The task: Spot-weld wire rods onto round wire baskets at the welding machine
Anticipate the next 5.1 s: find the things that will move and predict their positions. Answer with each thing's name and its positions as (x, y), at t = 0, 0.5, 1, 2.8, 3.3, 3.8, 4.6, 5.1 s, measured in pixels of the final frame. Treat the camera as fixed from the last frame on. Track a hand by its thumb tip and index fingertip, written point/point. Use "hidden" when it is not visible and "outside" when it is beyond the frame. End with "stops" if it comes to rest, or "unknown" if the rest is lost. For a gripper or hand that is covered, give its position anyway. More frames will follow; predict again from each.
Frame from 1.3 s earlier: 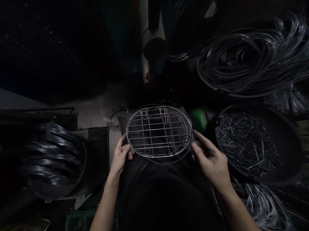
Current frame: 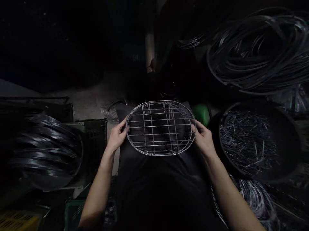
oval wire basket: (161, 128) (161, 128) (160, 129) (152, 126) hidden hidden (163, 117) (160, 107)
short wire rod: hidden hidden hidden hidden hidden hidden (166, 132) (154, 116)
left hand: (131, 127)/(129, 118) (130, 124)/(129, 117) (129, 126)/(128, 119) (148, 105)/(146, 91) unknown
right hand: (190, 124)/(188, 118) (186, 127)/(185, 120) (187, 130)/(186, 121) (253, 134)/(247, 131) (244, 121)/(243, 121) (236, 117)/(236, 122) (174, 132)/(171, 132) (162, 121)/(155, 116)

